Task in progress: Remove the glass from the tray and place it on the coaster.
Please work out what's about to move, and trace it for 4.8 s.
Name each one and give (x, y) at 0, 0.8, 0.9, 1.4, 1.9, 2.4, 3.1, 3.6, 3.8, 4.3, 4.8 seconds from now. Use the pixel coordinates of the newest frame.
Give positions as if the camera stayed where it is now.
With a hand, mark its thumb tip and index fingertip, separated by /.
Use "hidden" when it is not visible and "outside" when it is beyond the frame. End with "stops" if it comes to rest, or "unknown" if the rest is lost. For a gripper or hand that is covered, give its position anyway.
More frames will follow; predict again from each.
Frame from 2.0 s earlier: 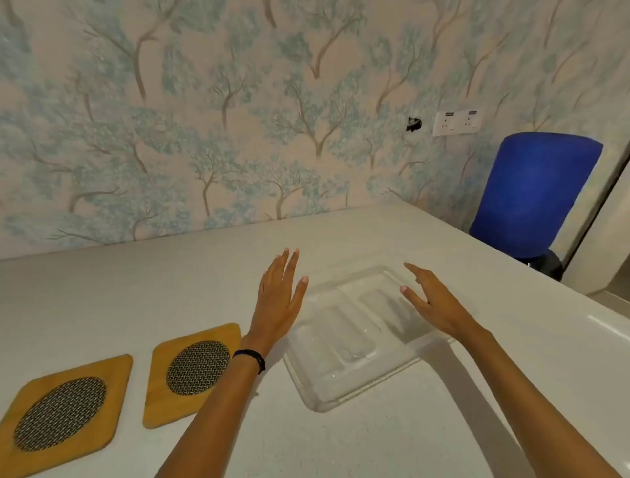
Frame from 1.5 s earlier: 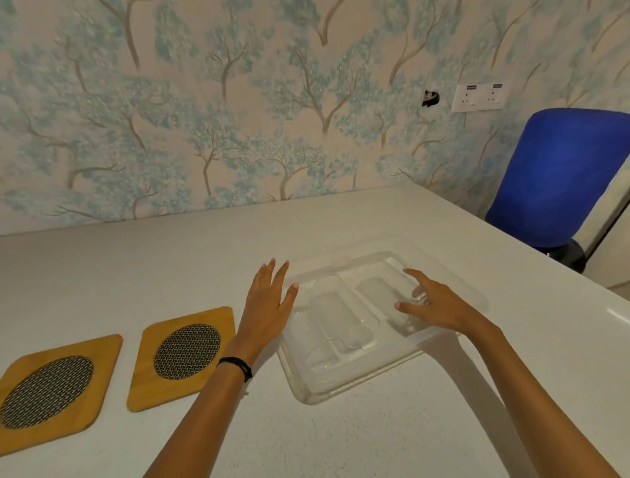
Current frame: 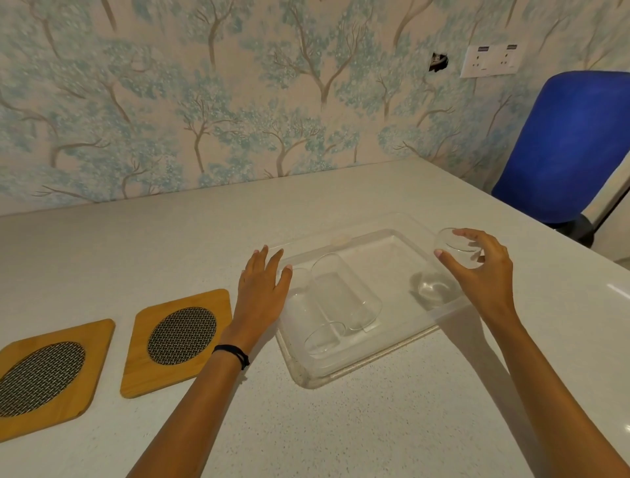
clear drinking glass: (345, 294) (345, 294) (345, 294) (342, 289) (361, 258) (429, 245) (404, 273) (400, 276) stops
right hand: (437, 251)/(455, 229) (360, 289)/(367, 249) (344, 306)/(354, 264) (340, 308)/(358, 266) (363, 276)/(378, 243) (398, 251)/(420, 215) (389, 262)/(402, 236) (387, 265)/(396, 241) (384, 262)/(386, 243) (295, 292)/(304, 269) (282, 292)/(300, 269)

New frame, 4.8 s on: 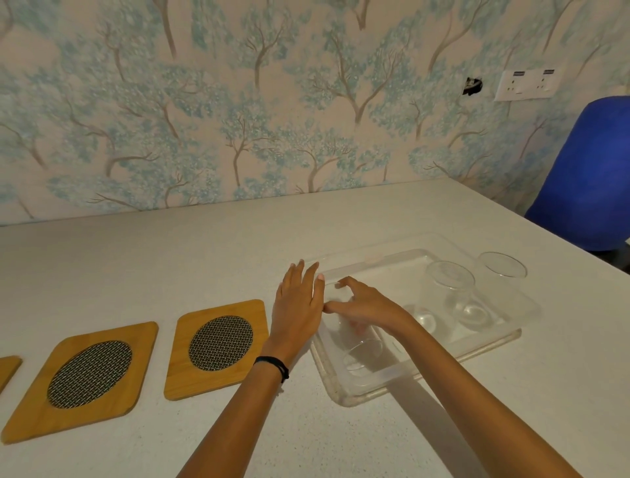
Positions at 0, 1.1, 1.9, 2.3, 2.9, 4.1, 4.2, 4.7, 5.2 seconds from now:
clear drinking glass: (348, 327) (373, 312) (370, 314) (368, 315) (372, 313) (210, 313) stops
left hand: (319, 277)/(316, 261) (320, 277)/(316, 261) (318, 278)/(313, 263) (293, 300)/(289, 276) (201, 366)/(202, 337) (200, 365)/(190, 337) (200, 365)/(192, 337) (201, 365)/(194, 337) (192, 360)/(205, 342)
right hand: (319, 306)/(334, 285) (358, 314)/(380, 267) (355, 319)/(369, 276) (353, 319)/(366, 273) (357, 319)/(371, 274) (193, 313)/(206, 269) (191, 314)/(205, 270) (216, 318)/(218, 271) (348, 298)/(336, 287)

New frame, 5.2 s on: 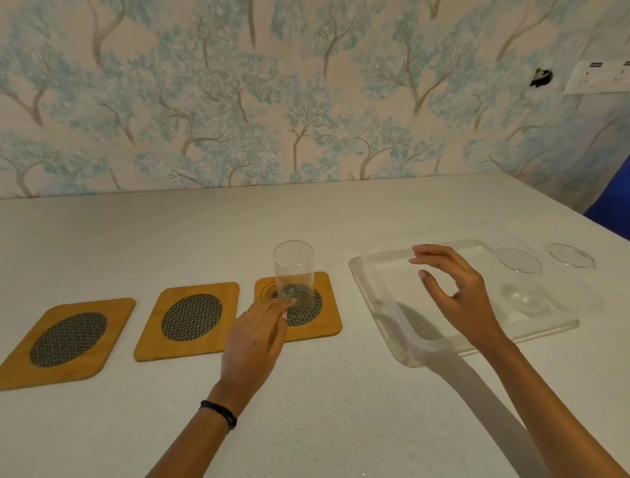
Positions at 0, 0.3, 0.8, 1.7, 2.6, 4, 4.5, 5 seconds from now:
clear drinking glass: (503, 280) (503, 280) (496, 279) (501, 277) (303, 304) (188, 293) stops
left hand: (283, 311)/(291, 299) (366, 314)/(373, 298) (407, 304)/(403, 282) (407, 307)/(405, 285) (225, 344)/(238, 330) (168, 331)/(156, 300) (302, 341)/(314, 305) (441, 319)/(455, 288)
right hand: (421, 272)/(411, 261) (496, 268)/(493, 252) (512, 266)/(517, 248) (497, 276)/(515, 246) (286, 302)/(293, 263) (193, 286)/(188, 262) (368, 296)/(358, 295) (529, 281)/(518, 275)

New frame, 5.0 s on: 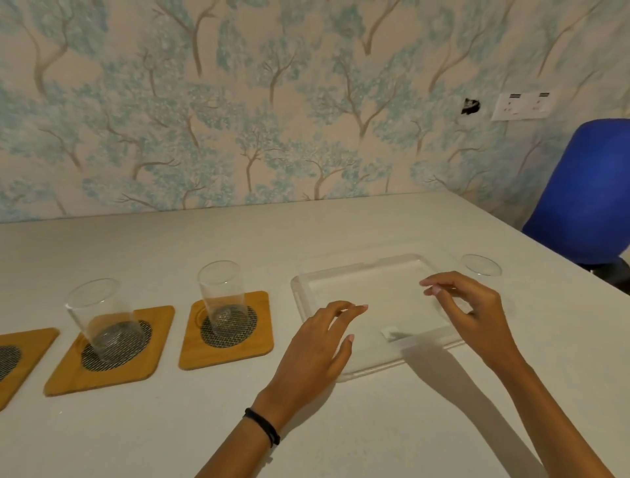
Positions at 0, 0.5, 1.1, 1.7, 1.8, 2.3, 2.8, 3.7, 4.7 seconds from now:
clear drinking glass: (467, 287) (467, 287) (466, 285) (442, 280) (431, 279) (339, 265) (203, 279) outside outside
left hand: (353, 331)/(364, 300) (421, 317)/(426, 284) (463, 303)/(448, 261) (473, 294)/(445, 254) (462, 294)/(434, 253) (366, 274)/(332, 230) (215, 294)/(174, 241) outside outside
right hand: (434, 290)/(424, 285) (489, 274)/(487, 261) (476, 284)/(481, 260) (454, 283)/(456, 258) (455, 278)/(450, 255) (380, 279)/(370, 279) (259, 311)/(247, 314) (151, 400)/(143, 406) (160, 394)/(145, 398)

